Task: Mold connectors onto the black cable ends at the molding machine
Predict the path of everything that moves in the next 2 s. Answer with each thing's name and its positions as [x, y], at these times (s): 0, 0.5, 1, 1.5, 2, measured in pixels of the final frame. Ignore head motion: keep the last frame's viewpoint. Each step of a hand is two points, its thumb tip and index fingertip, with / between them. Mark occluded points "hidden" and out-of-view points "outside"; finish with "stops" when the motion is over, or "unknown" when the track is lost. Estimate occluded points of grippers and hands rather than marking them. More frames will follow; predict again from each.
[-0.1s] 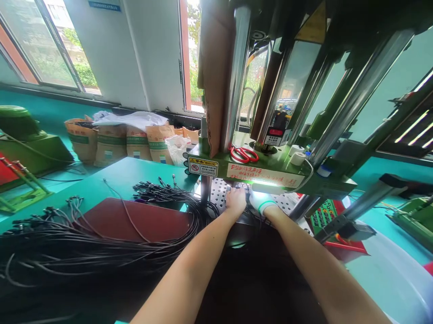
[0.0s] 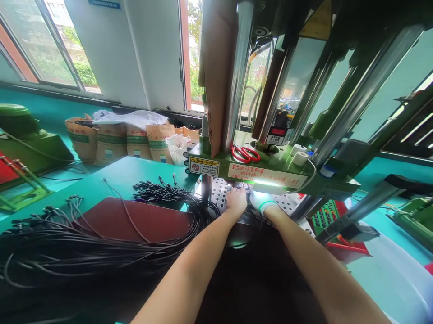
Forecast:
left hand: [242, 194]/[243, 193] [243, 193]/[244, 193] [243, 193]/[243, 193] [251, 196]/[249, 196] [250, 196]/[249, 189]
right hand: [246, 194]/[249, 191] [241, 194]/[248, 193] [250, 189]/[252, 186] [253, 200]/[253, 195] [256, 197]/[256, 193]

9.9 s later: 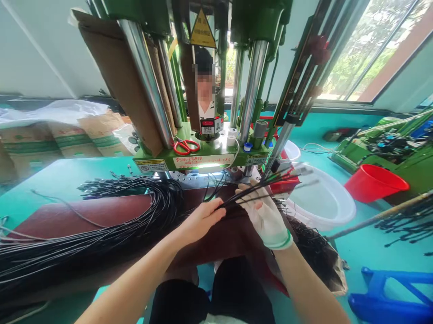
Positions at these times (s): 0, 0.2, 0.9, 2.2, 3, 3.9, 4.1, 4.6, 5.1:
bunch of black cables with metal plugs: [237, 198] [230, 223] [277, 233] [253, 246] [248, 249] [281, 239] [288, 237] [286, 227] [277, 248]
left hand: [226, 210]/[221, 216] [219, 241]/[212, 253] [231, 211]/[232, 214] [257, 243]/[257, 256] [224, 249]/[233, 261] unknown
right hand: [260, 202]/[253, 183] [258, 196]/[247, 191] [282, 221]/[276, 216] [264, 202]/[250, 193] [266, 207]/[265, 211] unknown

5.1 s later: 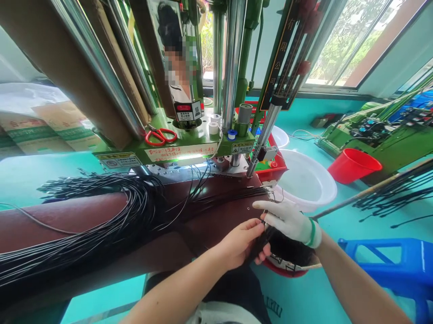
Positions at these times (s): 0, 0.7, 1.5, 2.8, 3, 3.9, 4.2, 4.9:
bunch of black cables with metal plugs: [262, 238] [257, 240] [212, 220] [234, 221] [233, 223] [228, 215] [215, 207] [220, 213]
metal connector jig bar: hidden hidden [228, 170] [239, 198] [238, 199] [238, 200] [237, 201] [231, 203]
left hand: [267, 226]/[265, 232] [261, 215]/[264, 222] [222, 213]/[216, 219] [242, 220]/[238, 227] [240, 222]/[238, 229] [239, 215]/[232, 223] [226, 206]/[222, 213] [231, 211]/[226, 219]
right hand: [266, 213]/[254, 206] [244, 205]/[233, 200] [231, 177]/[227, 168] [246, 210]/[239, 212] [244, 212]/[238, 209] [245, 213]/[238, 202] [245, 212]/[239, 201] [240, 216]/[235, 203]

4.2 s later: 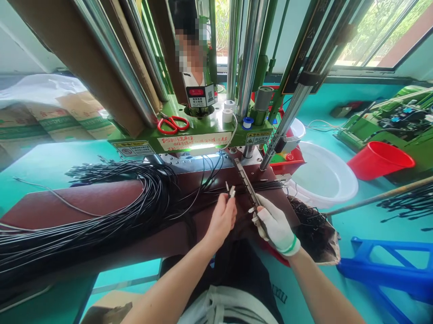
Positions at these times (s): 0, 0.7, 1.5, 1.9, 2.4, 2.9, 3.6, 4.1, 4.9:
bunch of black cables with metal plugs: [229, 200] [233, 206] [228, 204] [225, 202] [224, 202] [218, 216] [218, 219] [215, 218] [228, 215]
metal connector jig bar: [252, 194] [245, 197] [246, 196] [244, 195] [243, 198] [245, 198] [244, 200] [242, 201] [245, 202]
right hand: [260, 206]/[253, 195] [255, 211]/[248, 196] [257, 208]/[249, 198] [257, 208]/[248, 199] [253, 211]/[247, 199] [258, 212]/[249, 200] [257, 213]/[248, 201] [257, 214]/[246, 202] [261, 216]/[249, 202]

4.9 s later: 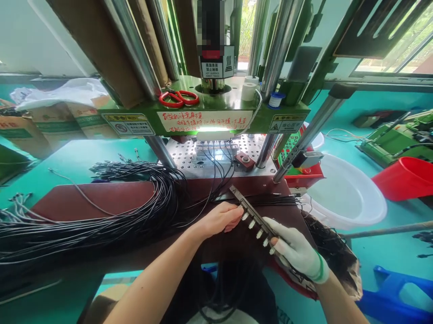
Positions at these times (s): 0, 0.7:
bunch of black cables with metal plugs: [237, 232] [248, 229]
left hand: [245, 208]/[231, 221] [242, 198]/[243, 202]
right hand: [273, 238]/[260, 218] [282, 237]/[269, 219]

